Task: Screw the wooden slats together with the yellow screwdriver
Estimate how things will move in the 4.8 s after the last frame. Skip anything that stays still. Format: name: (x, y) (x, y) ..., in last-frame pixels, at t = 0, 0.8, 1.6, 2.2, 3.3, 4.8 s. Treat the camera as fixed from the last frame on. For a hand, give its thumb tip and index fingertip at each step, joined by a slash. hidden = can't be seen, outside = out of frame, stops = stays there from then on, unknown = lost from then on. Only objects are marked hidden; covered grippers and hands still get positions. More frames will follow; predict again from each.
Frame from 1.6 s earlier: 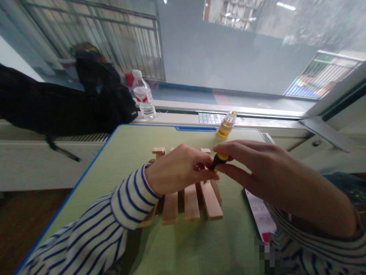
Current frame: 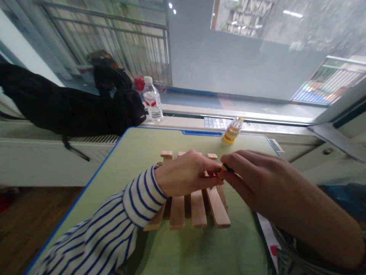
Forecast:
yellow and black screwdriver: (225, 169) (223, 170) (227, 168) (224, 170) (228, 174) (230, 174)
left hand: (223, 182)/(222, 185) (222, 182)/(219, 182) (223, 184)/(224, 182) (220, 183)/(224, 183) (222, 184)/(227, 185) (221, 183)/(231, 185)
right hand: (231, 176)/(221, 171) (231, 176)/(222, 170) (227, 174)/(228, 174) (235, 179)/(225, 178) (240, 183)/(225, 177) (243, 182)/(234, 181)

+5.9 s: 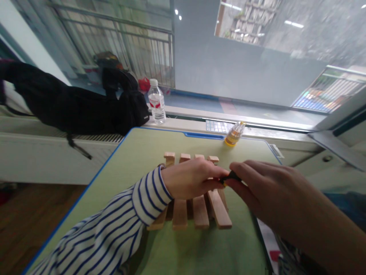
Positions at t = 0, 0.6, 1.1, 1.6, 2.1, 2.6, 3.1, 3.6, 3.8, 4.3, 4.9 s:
right hand: (239, 186)/(231, 182) (237, 185)/(223, 165) (244, 184)/(231, 183) (236, 183)/(234, 181) (246, 185)/(226, 177) (243, 189)/(235, 191) (238, 187)/(226, 170) (236, 183)/(229, 176) (233, 183)/(235, 184) (237, 183)/(222, 166) (249, 181)/(233, 181)

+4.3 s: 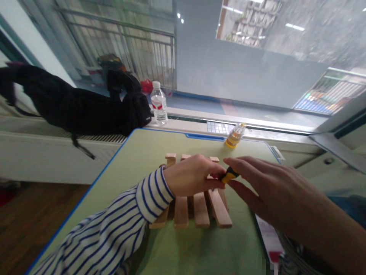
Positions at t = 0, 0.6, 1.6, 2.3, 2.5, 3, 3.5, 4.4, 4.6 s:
right hand: (237, 184)/(223, 166) (249, 181)/(234, 182) (239, 187)/(230, 181) (235, 187)/(224, 167) (244, 183)/(225, 171) (244, 183)/(230, 180) (240, 186)/(224, 173) (230, 181)/(229, 175) (237, 184)/(223, 170)

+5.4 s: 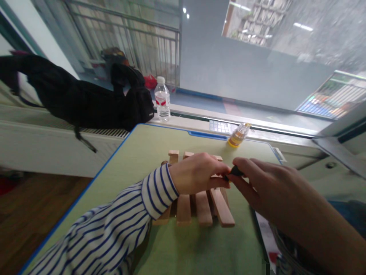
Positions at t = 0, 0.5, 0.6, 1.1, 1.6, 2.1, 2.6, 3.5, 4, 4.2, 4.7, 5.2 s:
yellow and black screwdriver: (234, 172) (232, 174) (232, 173) (233, 169) (231, 170) (233, 168) (232, 172) (235, 182) (231, 183) (231, 182) (229, 184) (234, 182)
left hand: (231, 188)/(228, 182) (228, 185)/(225, 185) (227, 183)/(226, 185) (230, 186)/(227, 182) (229, 182)/(226, 184) (228, 181)/(227, 183) (228, 183)/(224, 182) (211, 171)/(217, 155) (207, 166)/(215, 156) (209, 166)/(215, 157) (210, 165)/(215, 156) (212, 162)/(212, 158)
right hand: (240, 180)/(233, 176) (244, 182)/(227, 171) (242, 181)/(228, 172) (234, 175)/(232, 173) (235, 177)/(227, 167) (231, 174)/(234, 176) (238, 179)/(224, 165) (236, 186)/(239, 187) (231, 186)/(240, 192) (229, 179)/(234, 186) (236, 189)/(227, 187) (232, 185)/(235, 186)

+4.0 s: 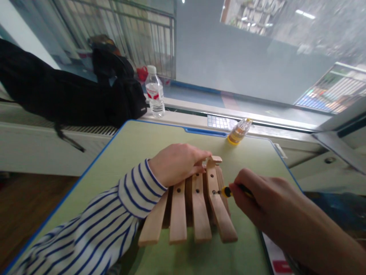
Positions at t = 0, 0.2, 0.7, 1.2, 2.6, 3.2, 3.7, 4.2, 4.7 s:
yellow and black screwdriver: (234, 190) (234, 189) (232, 192) (237, 189) (236, 186) (234, 177) (233, 182) (230, 180) (234, 183)
left hand: (205, 168)/(214, 157) (208, 168)/(215, 157) (209, 167)/(214, 156) (211, 164)/(212, 158) (231, 199)/(229, 197) (229, 195)/(227, 194) (229, 195)/(226, 195) (227, 194)/(228, 201) (229, 194)/(227, 194)
right hand: (235, 194)/(246, 202) (232, 185)/(238, 194) (240, 199)/(230, 197) (235, 193)/(239, 194) (245, 193)/(232, 190) (233, 185)/(243, 186) (247, 189)/(237, 187) (239, 191)/(242, 192) (239, 196)/(229, 179)

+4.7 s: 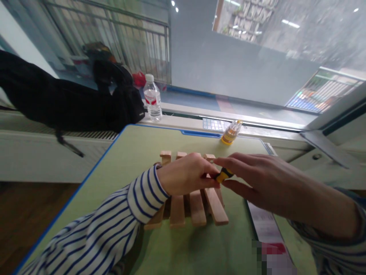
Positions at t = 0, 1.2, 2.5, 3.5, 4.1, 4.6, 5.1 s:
right hand: (227, 184)/(219, 172) (230, 184)/(219, 171) (228, 182)/(229, 174) (227, 180)/(235, 183) (237, 178)/(229, 178) (223, 179)/(233, 181) (237, 181)/(226, 178)

